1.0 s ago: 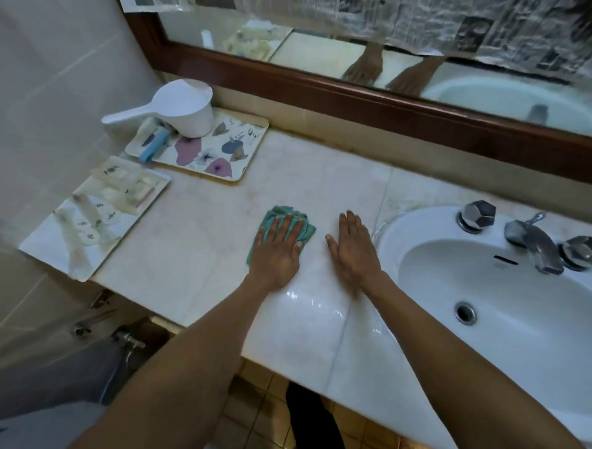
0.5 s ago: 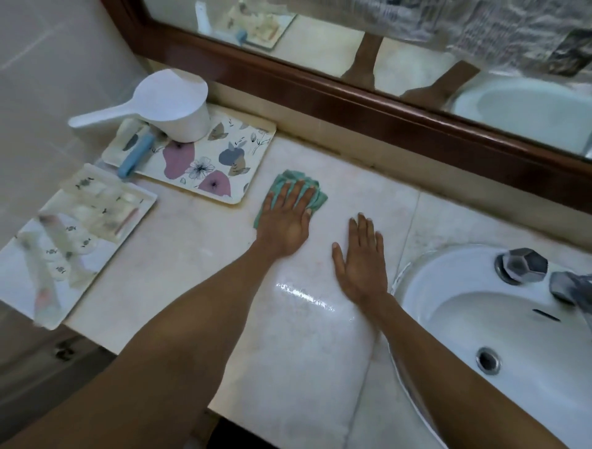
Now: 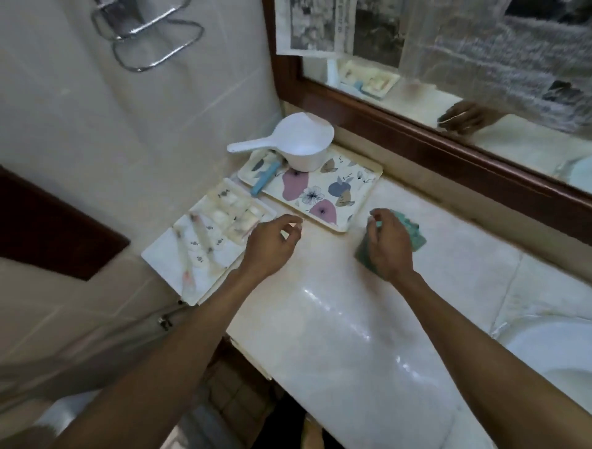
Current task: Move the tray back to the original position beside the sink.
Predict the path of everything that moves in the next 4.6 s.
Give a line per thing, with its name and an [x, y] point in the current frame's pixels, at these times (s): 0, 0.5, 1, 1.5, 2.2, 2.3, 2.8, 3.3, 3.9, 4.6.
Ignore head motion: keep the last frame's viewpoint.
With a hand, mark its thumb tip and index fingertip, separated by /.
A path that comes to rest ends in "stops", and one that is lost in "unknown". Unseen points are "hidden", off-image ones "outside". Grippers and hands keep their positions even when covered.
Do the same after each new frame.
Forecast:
white tray of toiletries: [209, 241] [209, 239] [214, 248] [237, 276] [546, 401] outside outside outside outside outside
left hand: [298, 227]/[301, 223] [154, 256]/[137, 252] [161, 279]/[147, 265] [168, 304]/[161, 284] [448, 418]/[461, 394] outside/[545, 406] outside outside outside outside
right hand: [372, 219]/[372, 215] [246, 212]/[254, 199] [249, 228]/[268, 217] [271, 270]/[294, 251] outside outside unknown

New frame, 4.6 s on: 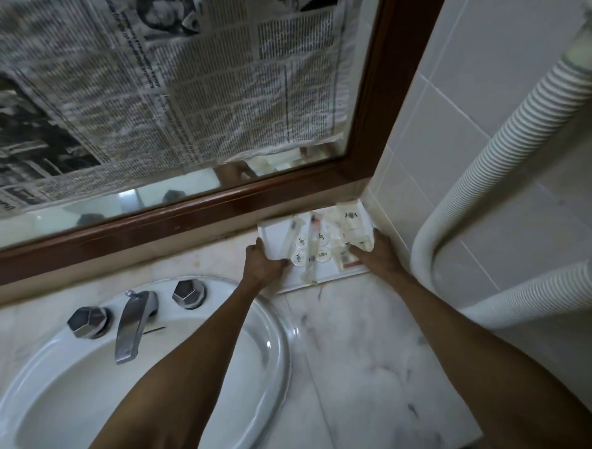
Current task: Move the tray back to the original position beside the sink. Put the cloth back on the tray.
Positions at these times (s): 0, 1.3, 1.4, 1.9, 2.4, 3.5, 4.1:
white tray of toiletries: [316, 246] [327, 230] [327, 230] [327, 230] hidden hidden hidden
left hand: [291, 260]/[264, 247] [255, 288]/[250, 271] [214, 304]/[215, 289] outside outside outside outside
right hand: [346, 249]/[367, 237] [308, 251]/[312, 225] [266, 248]/[272, 232] outside outside outside outside

